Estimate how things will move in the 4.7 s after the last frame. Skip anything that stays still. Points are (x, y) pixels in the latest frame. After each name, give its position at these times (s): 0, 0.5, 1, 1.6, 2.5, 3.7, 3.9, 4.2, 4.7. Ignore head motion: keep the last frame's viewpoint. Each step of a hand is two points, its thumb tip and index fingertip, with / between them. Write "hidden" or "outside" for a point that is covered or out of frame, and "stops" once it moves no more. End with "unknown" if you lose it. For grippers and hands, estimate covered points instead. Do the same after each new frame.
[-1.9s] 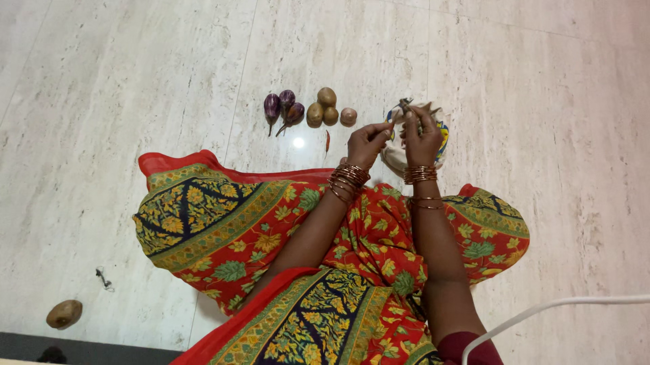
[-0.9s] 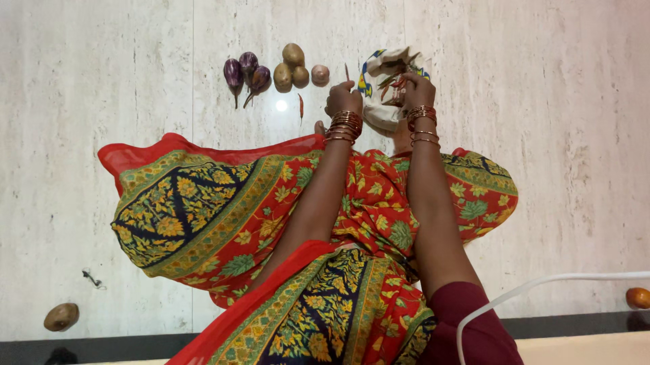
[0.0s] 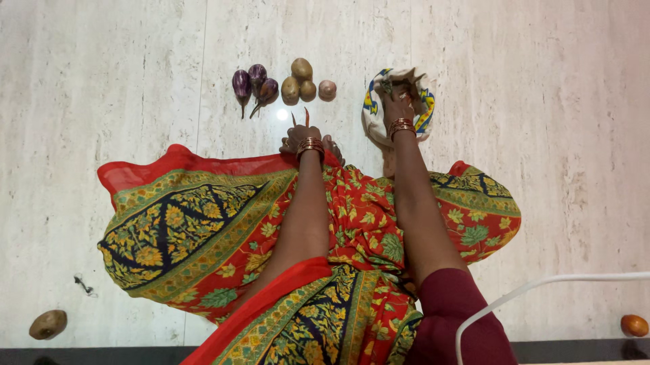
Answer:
thin red chili: (295, 121) (288, 122) (283, 125) (285, 142) stops
thin red chili: hidden hidden hidden hidden hidden (335, 116) (327, 125) (319, 128) (322, 128)
dark green stem piece: (387, 88) (385, 95) (395, 91) (424, 75) (440, 87) (346, 110) (337, 114) (335, 121) (328, 138)
left hand: (310, 131)/(307, 134) (308, 128)/(304, 131) (309, 125)/(300, 125) (341, 93)/(338, 90) (357, 94)/(353, 92) (334, 121)/(348, 125) (328, 133)/(342, 134) (328, 139)/(339, 136) (322, 135)/(328, 125)
right hand: (392, 109)/(384, 95) (386, 104)/(379, 95) (388, 106)/(387, 101) (414, 81)/(414, 81) (427, 92)/(428, 91) (349, 138)/(340, 126) (343, 140)/(334, 131) (343, 145)/(330, 134) (341, 150)/(330, 138)

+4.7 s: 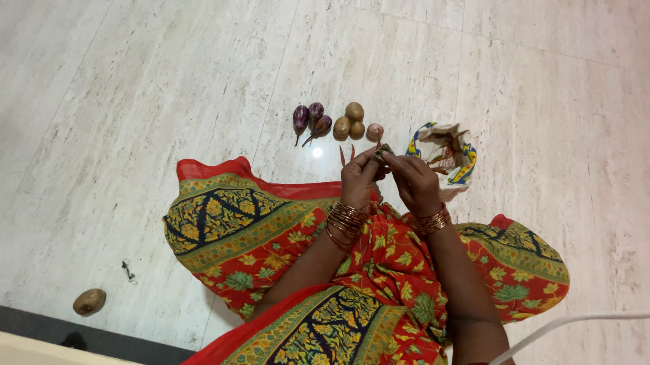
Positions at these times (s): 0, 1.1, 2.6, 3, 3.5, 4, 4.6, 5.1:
thin red chili: (378, 148) hidden hidden hidden hidden (398, 157) (383, 138) (378, 133)
dark green stem piece: (383, 153) (393, 146) (393, 145) (391, 146) (391, 147) (403, 140) (383, 147) (382, 148)
left hand: (377, 156)/(383, 150) (387, 160)/(390, 152) (388, 161)/(392, 154) (386, 162)/(389, 155) (385, 163)/(388, 156) (393, 166)/(396, 159) (378, 153)/(381, 146) (375, 146)/(376, 134)
right hand: (393, 166)/(385, 152) (398, 160)/(396, 147) (397, 159)/(397, 146) (395, 160)/(394, 147) (394, 161)/(394, 147) (406, 151)/(408, 139) (389, 156)/(388, 144) (389, 158)/(387, 148)

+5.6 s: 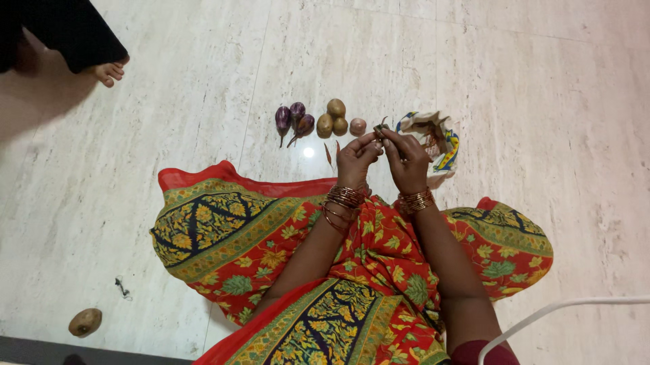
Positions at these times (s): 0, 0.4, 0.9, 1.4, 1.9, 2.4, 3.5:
thin red chili: (381, 128) (369, 126) (368, 128) (383, 139) (383, 143) (369, 128) (379, 130)
left hand: (377, 146)/(376, 135) (364, 139)/(365, 132) (369, 141)/(370, 139) (380, 148)/(380, 139) (379, 151)/(381, 144) (367, 143)/(369, 135) (370, 147)/(372, 142)
right hand: (386, 141)/(385, 128) (374, 148)/(372, 136) (378, 150)/(376, 138) (391, 140)/(392, 129) (390, 143)/(389, 131) (376, 151)/(375, 139) (384, 146)/(383, 134)

